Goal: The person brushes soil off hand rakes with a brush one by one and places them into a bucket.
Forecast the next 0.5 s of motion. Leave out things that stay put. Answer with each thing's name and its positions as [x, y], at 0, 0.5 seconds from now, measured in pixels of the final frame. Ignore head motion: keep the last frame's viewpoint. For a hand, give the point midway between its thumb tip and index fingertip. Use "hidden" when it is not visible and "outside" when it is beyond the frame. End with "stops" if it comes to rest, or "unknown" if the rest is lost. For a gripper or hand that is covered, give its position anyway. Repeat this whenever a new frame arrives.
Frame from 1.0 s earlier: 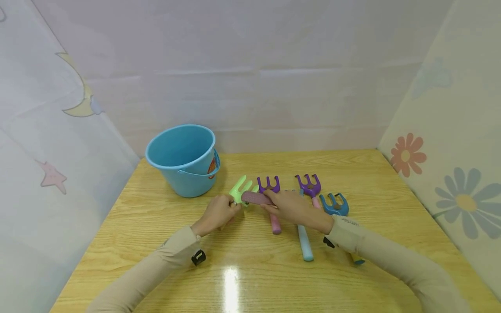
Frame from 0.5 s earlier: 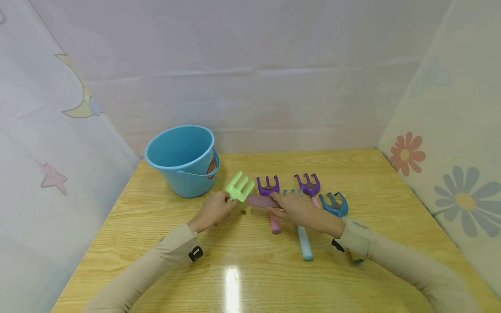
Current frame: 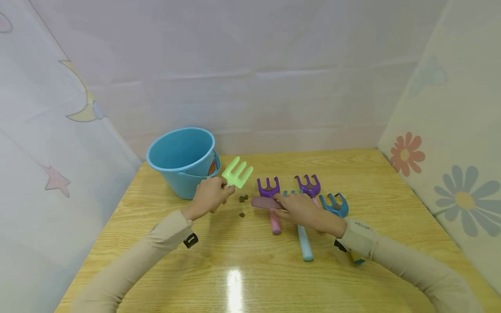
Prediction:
light green hand rake with orange handle: [229, 181] [220, 163]
left hand: [234, 193] [221, 174]

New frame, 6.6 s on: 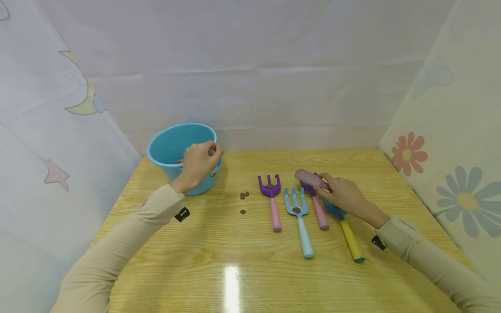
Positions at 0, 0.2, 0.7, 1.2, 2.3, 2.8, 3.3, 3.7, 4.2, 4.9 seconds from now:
pink brush: [312, 180] [313, 179] [313, 182] [311, 182] [307, 183] [307, 183] [306, 184] stops
left hand: [224, 150] [228, 156] [241, 167] [249, 175] [267, 200] [274, 206] [278, 211] [279, 213] [279, 212] [278, 208]
right hand: [324, 183] [325, 184] [326, 186] [323, 186] [318, 188] [319, 188] [317, 188] [315, 190] stops

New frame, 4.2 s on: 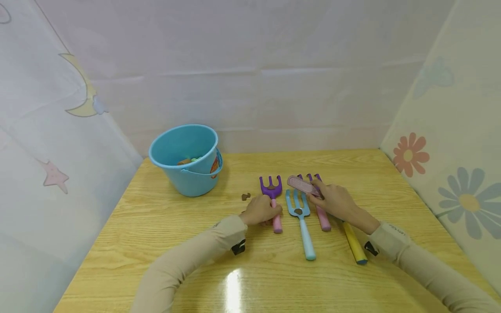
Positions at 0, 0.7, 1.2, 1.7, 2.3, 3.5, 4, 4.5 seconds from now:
purple hand rake with pink handle: [274, 203] [270, 202] [268, 202] [265, 201] [265, 201] [263, 199] stops
pink brush: [305, 186] [304, 186] [302, 187] [302, 187] [297, 184] [285, 181] stops
left hand: [280, 214] [279, 209] [276, 208] [273, 207] [274, 207] [271, 205] stops
right hand: [315, 191] [314, 191] [312, 191] [312, 192] [307, 188] [294, 184] stops

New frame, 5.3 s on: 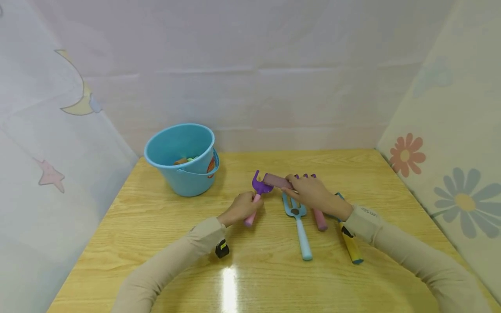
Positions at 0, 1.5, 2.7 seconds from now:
purple hand rake with pink handle: [257, 198] [248, 194] [225, 159]
pink brush: [281, 182] [290, 180] [295, 181]
left hand: [265, 204] [254, 202] [233, 163]
right hand: [290, 186] [299, 184] [304, 184]

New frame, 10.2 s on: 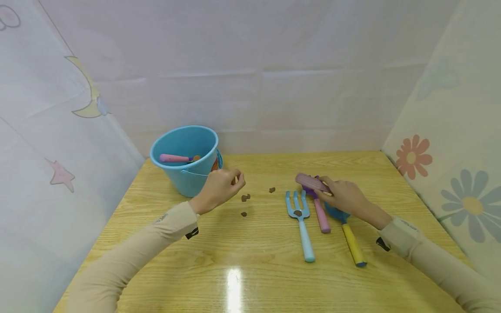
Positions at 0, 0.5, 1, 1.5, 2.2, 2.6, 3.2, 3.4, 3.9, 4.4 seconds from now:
left hand: [246, 178] [265, 190] [280, 212] [295, 226] [305, 234] [306, 236] [307, 237] [307, 236] stops

